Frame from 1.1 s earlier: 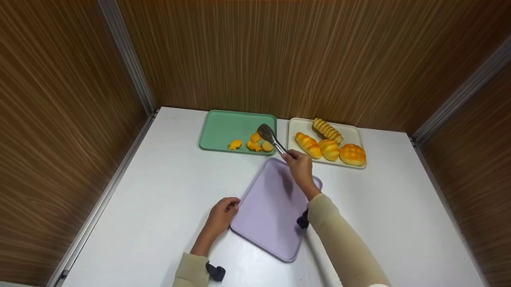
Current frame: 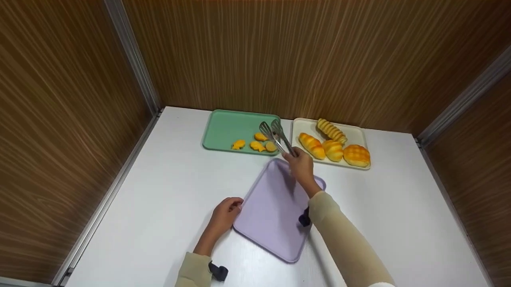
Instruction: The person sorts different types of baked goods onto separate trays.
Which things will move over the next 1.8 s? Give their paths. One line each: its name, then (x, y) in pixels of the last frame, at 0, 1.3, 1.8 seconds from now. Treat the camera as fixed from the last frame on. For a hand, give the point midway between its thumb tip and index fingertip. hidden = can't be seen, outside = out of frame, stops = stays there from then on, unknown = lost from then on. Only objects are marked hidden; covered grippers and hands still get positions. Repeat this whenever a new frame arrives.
metal tongs: (280, 142) (361, 207) (359, 209)
right hand: (290, 151) (370, 214) (367, 217)

